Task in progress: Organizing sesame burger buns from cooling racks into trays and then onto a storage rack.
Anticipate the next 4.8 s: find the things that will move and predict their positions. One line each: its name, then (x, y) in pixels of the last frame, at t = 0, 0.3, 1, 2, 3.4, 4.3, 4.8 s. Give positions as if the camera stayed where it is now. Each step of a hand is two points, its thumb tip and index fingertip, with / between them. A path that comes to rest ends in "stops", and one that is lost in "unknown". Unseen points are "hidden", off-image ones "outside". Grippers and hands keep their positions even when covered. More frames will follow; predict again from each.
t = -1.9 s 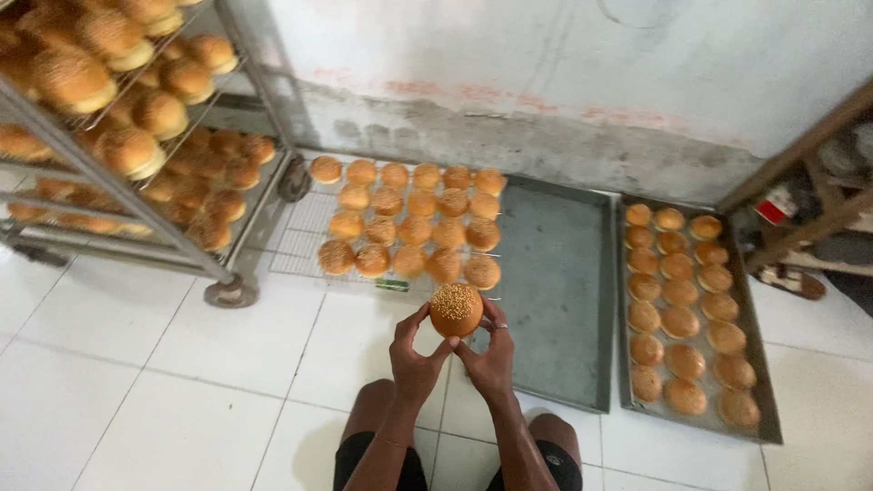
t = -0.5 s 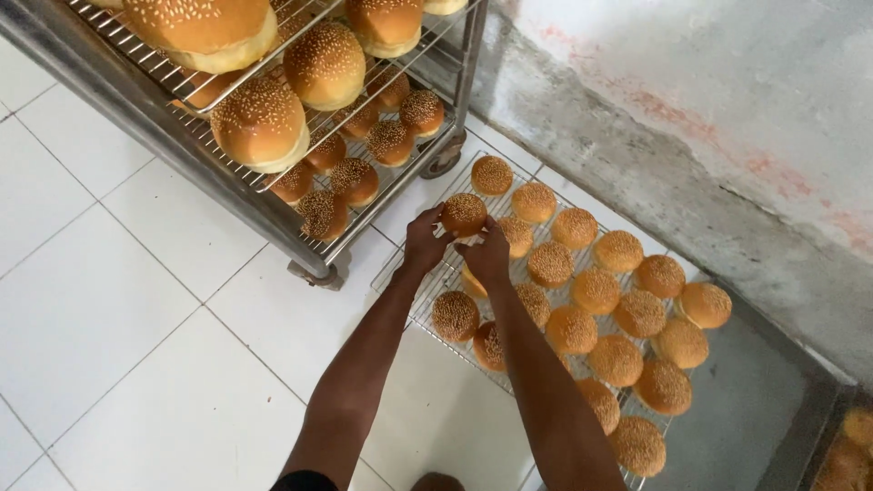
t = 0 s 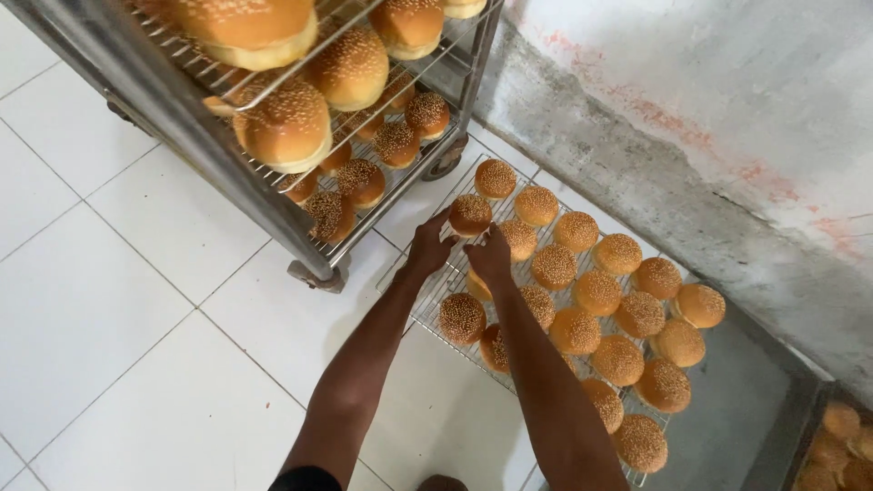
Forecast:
left hand: (460, 238)/(450, 203) (463, 251)/(450, 222) (436, 307)/(421, 272) (464, 337)/(448, 287) (472, 234)/(456, 196) (498, 284)/(490, 249) (493, 320)/(475, 276)
right hand: (463, 246)/(480, 220) (483, 255)/(504, 229) (505, 297)/(519, 271) (470, 319)/(484, 298) (475, 230)/(500, 199) (513, 260)/(544, 238) (537, 316)/(568, 292)

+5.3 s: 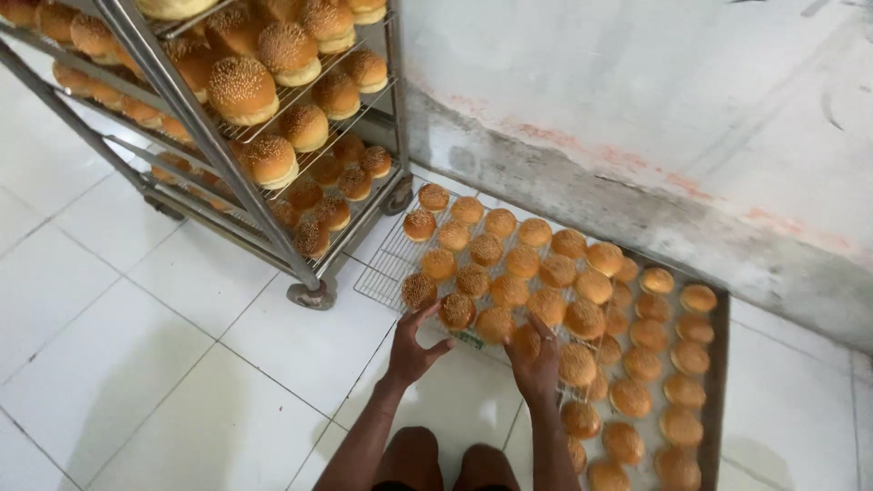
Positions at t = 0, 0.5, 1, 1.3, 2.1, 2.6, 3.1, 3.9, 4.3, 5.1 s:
sesame burger bun: hidden outside outside outside (573, 479) (573, 481) (589, 480) outside (552, 465) (404, 287)
left hand: (455, 344)/(439, 303) (509, 438)/(497, 382) outside/(578, 482) outside outside/(564, 456) (551, 478)/(568, 452) (572, 488)/(584, 451) outside/(600, 470) outside/(529, 443) (405, 307)/(386, 278)
right hand: (504, 339)/(531, 315) (538, 439)/(576, 416) outside outside outside/(595, 482) outside/(593, 478) outside/(610, 478) outside outside/(591, 463) (402, 304)/(424, 273)

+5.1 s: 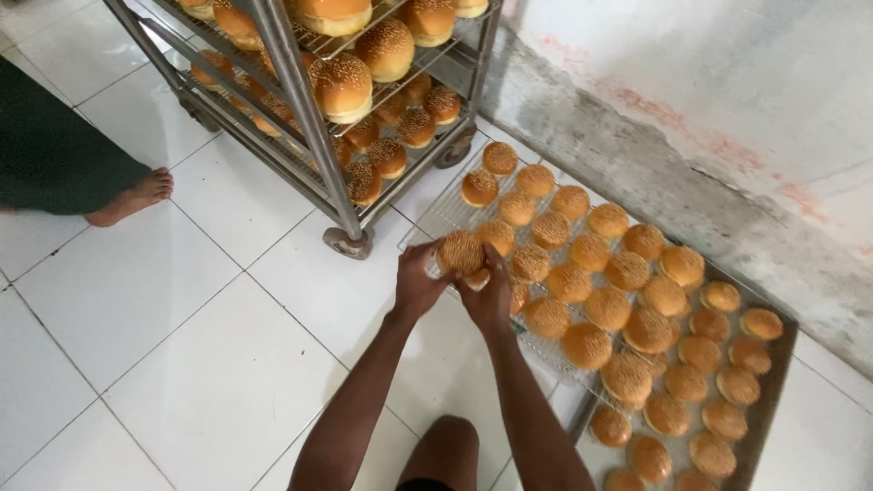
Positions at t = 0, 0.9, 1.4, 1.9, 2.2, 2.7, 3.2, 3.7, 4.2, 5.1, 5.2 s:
sesame burger bun: (461, 252) (448, 210) (442, 217) stops
sesame burger bun: (623, 483) (623, 483) (623, 483) (623, 483) (623, 483) (623, 483) outside outside outside outside outside
left hand: (458, 274)/(443, 238) (449, 224)/(439, 195) (440, 238)/(429, 217) (487, 334)/(482, 318) (570, 413)/(566, 376) outside/(649, 474) outside/(613, 473) outside/(604, 477) outside/(624, 484) outside/(650, 478) outside/(634, 470)
right hand: (456, 271)/(487, 242) (447, 223)/(457, 204) (472, 247)/(489, 218) (530, 370)/(553, 337) (584, 441)/(613, 415) outside outside outside outside outside outside

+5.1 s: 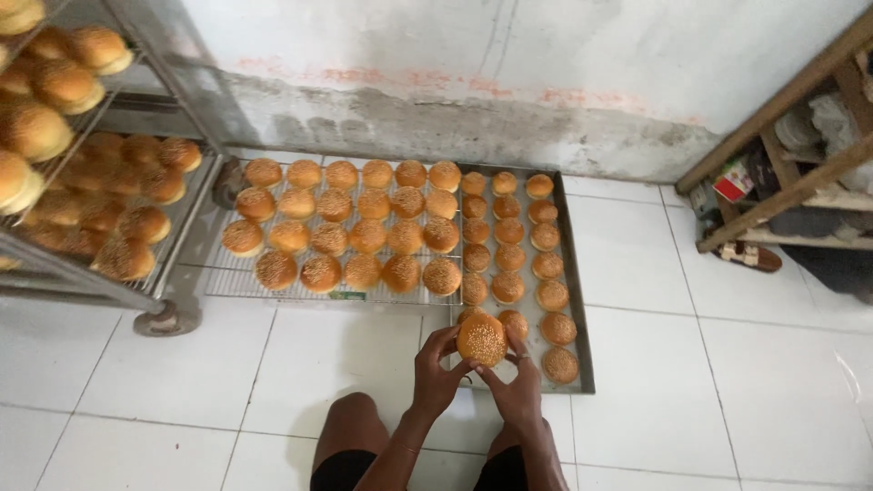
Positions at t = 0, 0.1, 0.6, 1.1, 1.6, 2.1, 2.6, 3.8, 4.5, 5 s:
sesame burger bun: (255, 203) (255, 203) (255, 203) (255, 203) (255, 203) (255, 203) (255, 203) (255, 203) (255, 203) (240, 192)
sesame burger bun: (243, 237) (243, 237) (243, 237) (243, 237) (243, 237) (243, 237) (243, 237) (243, 237) (243, 237) (220, 225)
sesame burger bun: (482, 340) (469, 341) (352, 339) (227, 319) (205, 274) (209, 264) (200, 263) (200, 263) (200, 263) (198, 246)
left hand: (477, 358)/(460, 323) (466, 361)/(447, 326) (357, 370)/(330, 330) (243, 345)/(209, 316) (220, 299)/(196, 272) (230, 287)/(204, 260) (223, 310)/(194, 293) (353, 324)/(355, 317) (367, 306)/(371, 305) (348, 317)/(357, 314)
right hand: (475, 367)/(509, 325) (465, 370)/(496, 327) (361, 366)/(380, 314) (241, 337)/(253, 296) (211, 299)/(222, 265) (213, 291)/(233, 257) (252, 313)/(272, 279) (449, 271)/(451, 265) (459, 205)/(450, 211) (453, 220)/(447, 225)

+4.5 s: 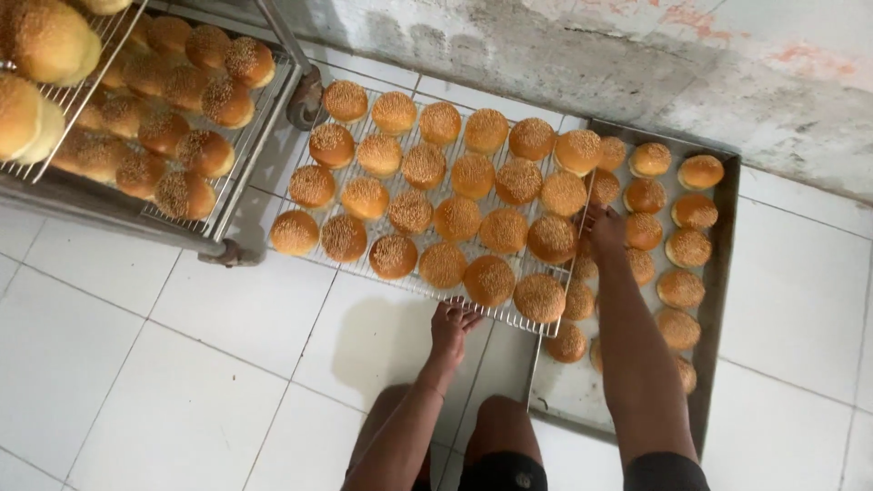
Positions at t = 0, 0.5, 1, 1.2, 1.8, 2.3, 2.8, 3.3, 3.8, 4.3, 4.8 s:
sesame burger bun: (331, 145) (344, 134) (386, 125) (403, 124) (399, 135) (398, 127) (403, 135) (393, 124) (338, 73) (265, 65) (240, 65)
sesame burger bun: (312, 185) (319, 173) (350, 153) (364, 149) (358, 156) (355, 146) (360, 153) (348, 146) (285, 103) (213, 106) (191, 111)
sesame burger bun: (293, 232) (294, 215) (314, 187) (326, 178) (315, 182) (311, 172) (315, 177) (299, 170) (226, 136) (151, 149) (131, 157)
wire cooling rack of buns: (439, 199) (446, 211) (462, 224) (468, 233) (454, 252) (451, 246) (453, 250) (449, 249) (418, 222) (378, 214) (362, 198)
left hand: (460, 302)/(463, 299) (438, 311)/(447, 307) (419, 319)/(431, 313) (411, 320)/(423, 312) (385, 332)/(391, 322) (386, 345)/(394, 332) (381, 355)/(392, 346) (375, 360)/(391, 353) (354, 354)/(368, 343) (330, 362)/(344, 348) (333, 355)/(344, 339)
right hand: (602, 203)/(586, 205) (592, 228)/(581, 231) (596, 289)/(588, 289) (592, 315)/(583, 315) (609, 280)/(596, 277) (596, 279)/(579, 279) (596, 290)/(579, 287) (605, 293)/(588, 288) (614, 245)/(587, 248) (593, 203)/(561, 218) (571, 170)/(543, 189)

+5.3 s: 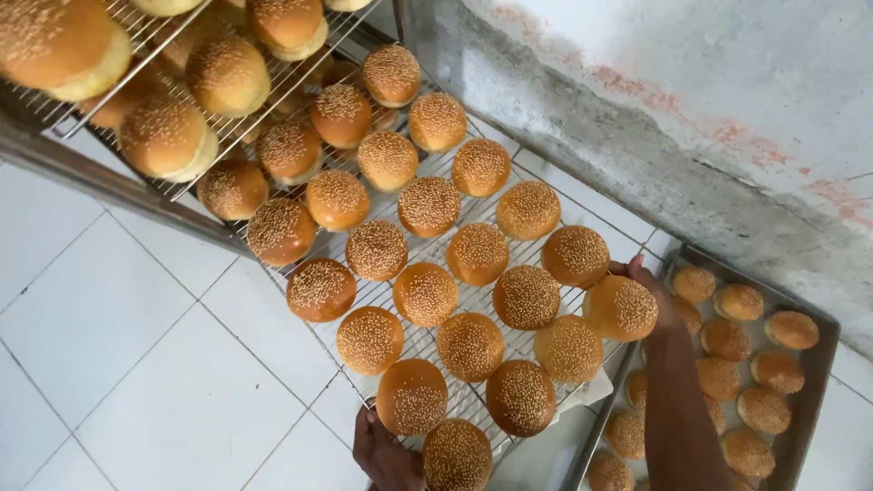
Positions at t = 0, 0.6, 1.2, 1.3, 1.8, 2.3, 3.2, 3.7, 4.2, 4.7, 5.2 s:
sesame burger bun: (341, 115) (322, 110) (316, 108) (315, 110) (298, 103) hidden hidden hidden hidden hidden hidden
sesame burger bun: (289, 151) (276, 151) (268, 149) (268, 150) (255, 143) hidden hidden hidden hidden hidden hidden
sesame burger bun: (232, 188) (227, 194) (218, 191) (219, 191) (206, 183) hidden hidden hidden hidden hidden hidden
wire cooling rack of buns: (430, 252) (424, 243) (421, 233) (422, 233) (409, 220) (358, 187) (277, 122) (238, 116) (232, 113) (235, 96) (231, 88)
left hand: (372, 413)/(384, 395) (384, 394)/(392, 380) (381, 378)/(391, 366) (383, 376)/(392, 362) (402, 374)/(378, 347) (396, 367)/(349, 335) (321, 298)/(292, 272) (259, 257)/(252, 243) (231, 238)/(228, 227) (256, 241)/(225, 216) (284, 251)/(245, 215)
right hand: (641, 255)/(594, 268) (680, 203)/(605, 221) (653, 266)/(609, 239) (626, 311)/(587, 280) (561, 328)/(567, 299) (516, 282)/(510, 264) (395, 222)/(395, 213) (317, 216)/(322, 178) (290, 192)/(302, 170) (360, 290)/(370, 249) (405, 373)/(419, 339)

